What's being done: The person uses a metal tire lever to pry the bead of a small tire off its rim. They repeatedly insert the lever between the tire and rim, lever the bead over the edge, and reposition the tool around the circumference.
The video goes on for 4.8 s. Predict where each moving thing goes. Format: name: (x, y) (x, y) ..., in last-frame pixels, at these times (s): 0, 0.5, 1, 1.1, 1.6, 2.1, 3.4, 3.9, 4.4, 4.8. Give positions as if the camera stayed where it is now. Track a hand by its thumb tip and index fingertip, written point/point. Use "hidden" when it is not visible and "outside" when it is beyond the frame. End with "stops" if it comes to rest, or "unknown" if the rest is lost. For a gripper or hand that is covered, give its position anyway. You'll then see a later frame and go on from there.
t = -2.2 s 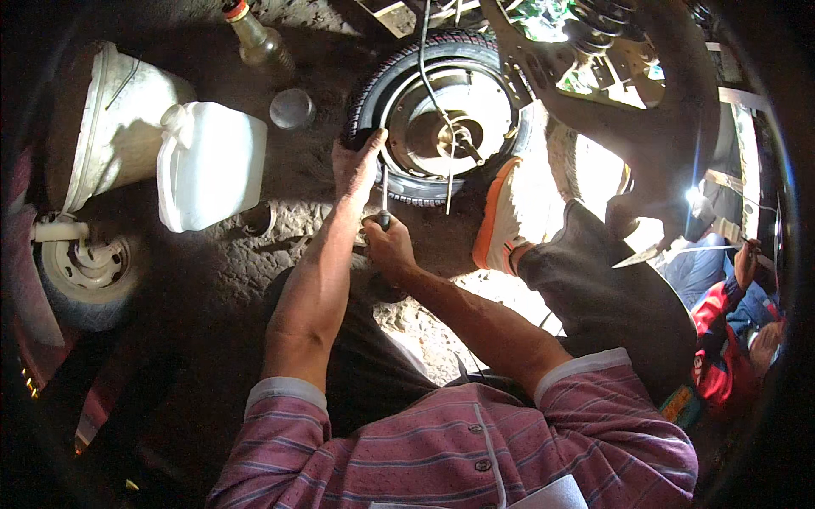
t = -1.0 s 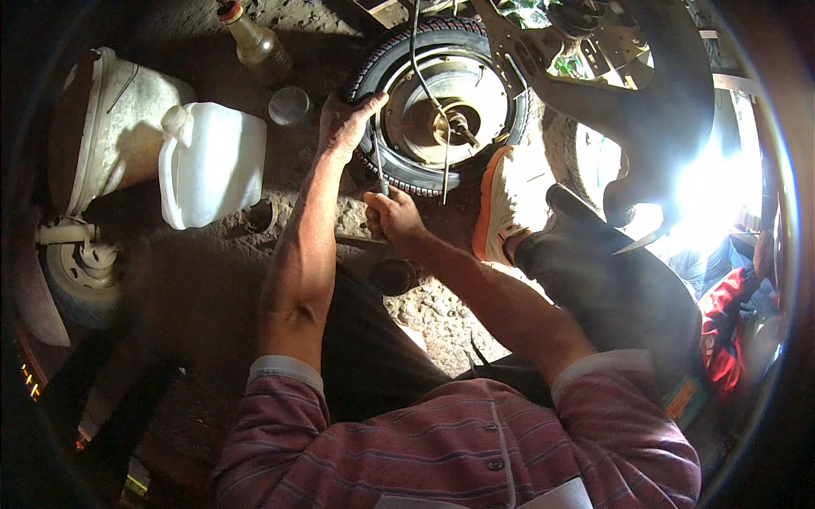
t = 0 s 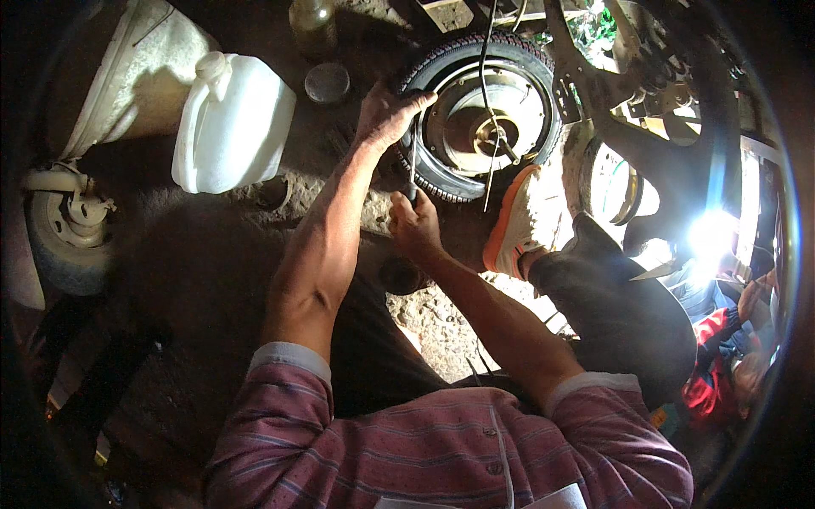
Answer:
metal tire lever with black handle: (413, 181) (458, 180) (470, 138) (470, 134) (463, 125) (461, 124) (460, 122) (457, 122) (461, 115) (464, 118)
left hand: (431, 98)/(412, 80) (431, 93)/(415, 85) (436, 101)/(426, 91) (435, 102)/(427, 87) (430, 103)/(421, 79) (430, 101)/(420, 76) (426, 101)/(420, 76) (415, 101)/(390, 79) (444, 128)/(412, 103) (471, 142)/(447, 114)
right hand: (396, 192)/(400, 200) (464, 196)/(467, 181) (456, 151)/(482, 130) (457, 149)/(477, 127) (468, 134)/(480, 113) (472, 133)/(481, 112) (466, 128)/(478, 108) (465, 129)/(476, 103) (468, 128)/(473, 104) (470, 127)/(470, 100)

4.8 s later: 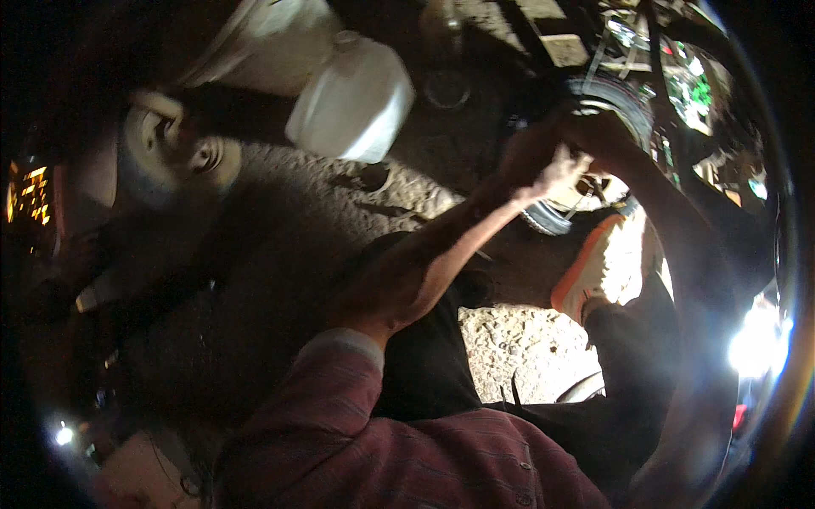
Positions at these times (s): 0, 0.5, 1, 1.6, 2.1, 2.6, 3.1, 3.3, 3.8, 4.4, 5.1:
metal tire lever with black handle: (566, 153) (569, 157) (557, 158) (555, 155) (550, 159) (553, 176) (549, 185) (552, 191) (528, 213) (492, 207) (490, 210)
left hand: (568, 177)/(552, 145) (550, 172)/(527, 127) (518, 160)/(502, 145) (519, 163)/(503, 140) (514, 161)/(498, 138) (523, 161)/(510, 138) (530, 158)/(520, 136) (528, 160)/(520, 139) (530, 160)/(522, 137) (535, 157)/(524, 133) (526, 134)/(512, 123)
right hand: (570, 163)/(574, 137) (568, 168)/(577, 142) (565, 164)/(577, 147) (561, 165)/(574, 143) (561, 168)/(568, 146) (554, 175)/(560, 170) (553, 195)/(560, 189) (551, 196)/(557, 209) (519, 223)/(522, 234) (472, 206)/(475, 210) (471, 214)/(474, 220)

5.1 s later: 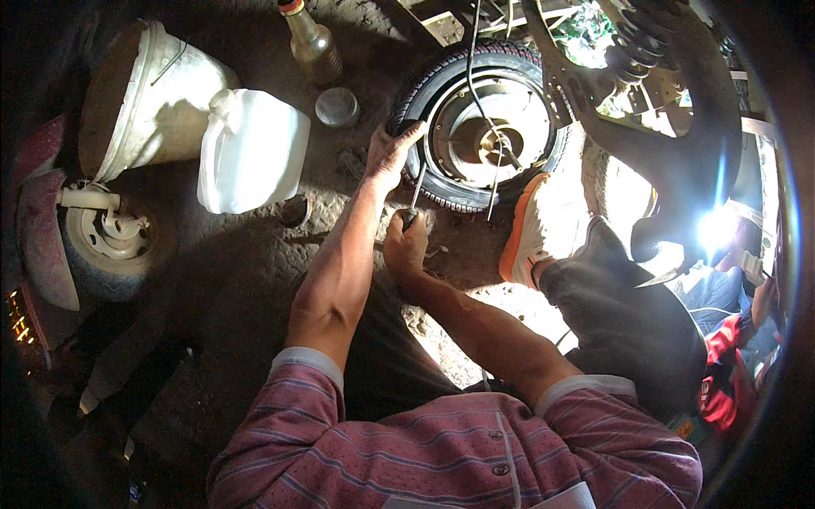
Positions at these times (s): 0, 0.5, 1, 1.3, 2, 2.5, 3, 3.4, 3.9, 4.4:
metal tire lever with black handle: (413, 207) (433, 206) (431, 208) (428, 208) (439, 210) (525, 211) (504, 214) (572, 173) (569, 173) (498, 207)
small hub-motor wheel with black tire: (481, 126) (482, 128) (480, 127) (482, 127) (482, 125) (481, 127) (481, 128) (483, 128) (470, 126) (463, 131)
left hand: (423, 125)/(410, 116) (424, 126)/(404, 127) (425, 125)/(401, 127) (424, 123)/(401, 125) (425, 126)/(400, 115) (423, 123)/(399, 112) (437, 134)/(412, 112) (434, 133)/(418, 112) (418, 116)/(403, 112) (413, 110)/(402, 98)
right hand: (394, 218)/(400, 221) (425, 221)/(432, 225) (421, 221)/(430, 226) (420, 219)/(428, 226) (429, 223)/(443, 225) (505, 219)/(506, 224) (492, 230)/(492, 230) (556, 179)/(555, 181) (552, 178)/(555, 180) (483, 225)/(487, 226)

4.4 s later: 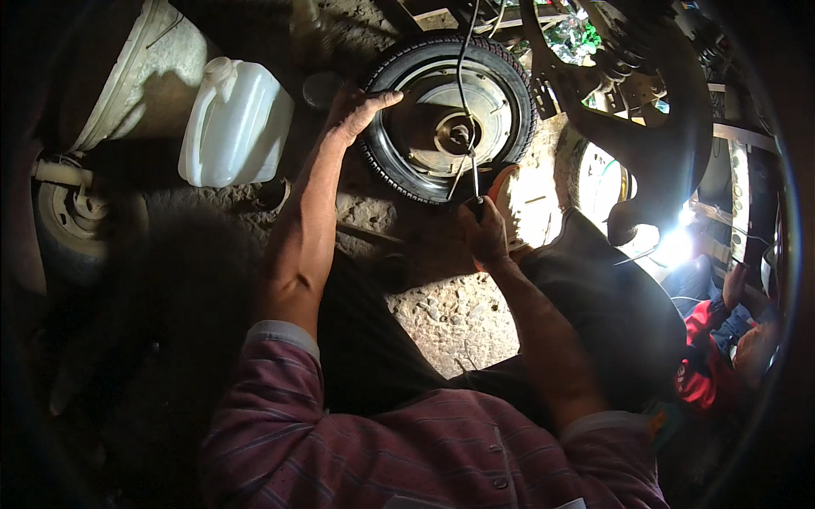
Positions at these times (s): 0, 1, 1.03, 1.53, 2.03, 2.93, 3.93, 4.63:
metal tire lever with black handle: (476, 196) (465, 182) (472, 183) (520, 191) hidden hidden hidden hidden
left hand: (402, 97)/(390, 86) (402, 92)/(397, 77) (402, 92)/(396, 77) (399, 92)/(392, 78) (393, 96)/(355, 82) (429, 62)/(378, 56) (425, 63)/(395, 60) (409, 67)/(380, 44)
right hand: (461, 213)/(465, 215) (468, 209)/(476, 203) (474, 210)/(482, 205) (511, 181)/(519, 193) (533, 101)/(532, 100) (526, 101)/(528, 96) (523, 132)/(527, 118) (519, 134)/(521, 132)

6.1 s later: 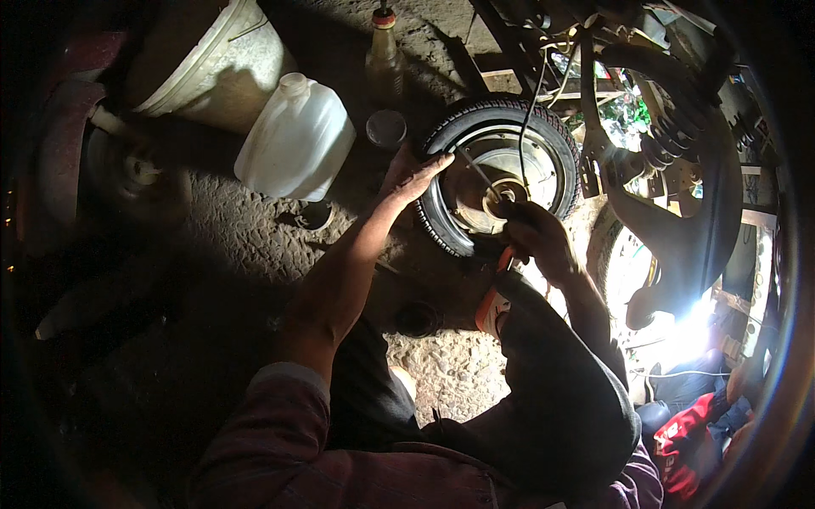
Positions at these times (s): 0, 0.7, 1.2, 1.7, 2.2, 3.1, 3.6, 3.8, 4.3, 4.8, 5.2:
metal tire lever with black handle: (498, 197) (486, 192) (500, 167) (499, 183) (489, 178) (482, 168) (469, 169) (473, 172) (473, 172) (470, 181) (464, 200)
right hand: (513, 224)/(503, 214) (506, 226)/(498, 200) (509, 186)/(500, 175) (521, 193)/(515, 180) (489, 184)/(499, 167) (484, 173)/(497, 154) (480, 175)/(491, 156) (488, 178)/(497, 159) (478, 176)/(488, 155) (475, 185)/(482, 160) (461, 218)/(472, 218)

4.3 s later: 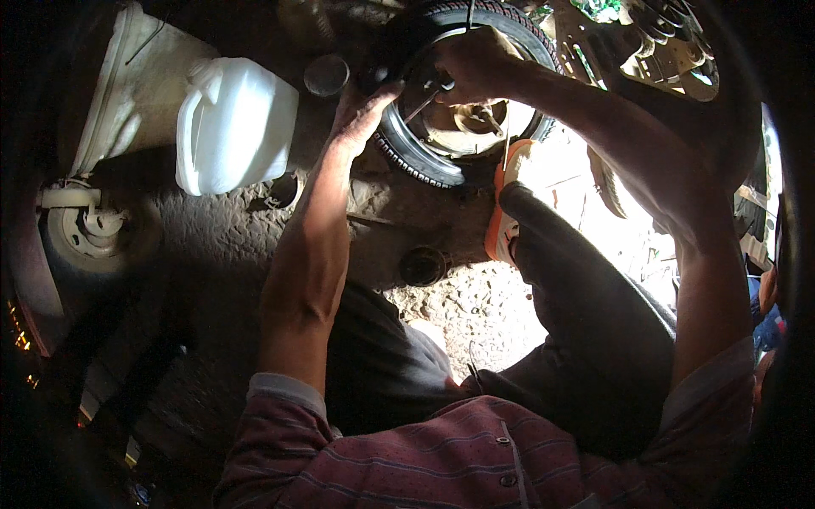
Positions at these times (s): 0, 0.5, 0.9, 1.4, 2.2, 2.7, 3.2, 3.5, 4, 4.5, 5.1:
metal tire lever with black handle: (437, 92) (435, 102) (433, 124) (420, 175) (376, 172) (371, 171) (382, 174) (386, 173) (352, 244) (443, 169) (432, 117)
left hand: (399, 87)/(387, 67) (402, 93)/(379, 70) (404, 92)/(391, 68) (407, 91)/(396, 70) (403, 88)/(391, 75) (395, 69)/(384, 58) (398, 107)/(378, 104) (393, 104)/(379, 94) (400, 101)/(387, 87) (400, 99)/(382, 83) (402, 98)/(383, 78)
right hand: (443, 94)/(448, 69) (443, 105)/(442, 76) (435, 145)/(448, 143) (421, 173)/(426, 181) (356, 181)/(362, 184) (350, 180)/(361, 182) (363, 183)/(369, 189) (368, 183)/(376, 186) (336, 269)/(337, 274) (452, 187)/(454, 166) (446, 113)/(442, 99)

